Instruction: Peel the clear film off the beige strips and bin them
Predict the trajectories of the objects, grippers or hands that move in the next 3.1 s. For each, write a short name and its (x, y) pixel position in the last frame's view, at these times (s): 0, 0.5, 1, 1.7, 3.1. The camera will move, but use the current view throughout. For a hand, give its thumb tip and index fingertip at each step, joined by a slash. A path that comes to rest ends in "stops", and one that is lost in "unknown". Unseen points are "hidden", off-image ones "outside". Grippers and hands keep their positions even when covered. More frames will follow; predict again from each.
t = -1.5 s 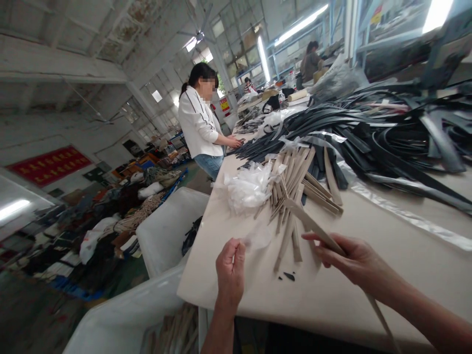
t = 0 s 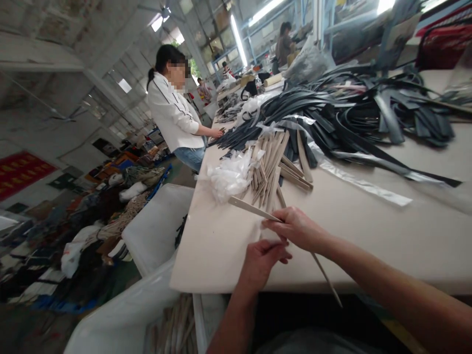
long beige strip: (295, 234) (316, 241) (315, 265) (311, 266) (282, 261)
clear film sleeve: (267, 236) (253, 224) (249, 219) (256, 224) (261, 246)
left hand: (287, 246)/(290, 247) (264, 230)/(264, 233) (254, 221)/(257, 222) (260, 228)/(264, 229) (235, 229)/(240, 227)
right hand: (262, 221)/(272, 234) (279, 219)/(276, 233) (290, 251)/(294, 269) (284, 255)/(289, 273) (273, 259)/(276, 271)

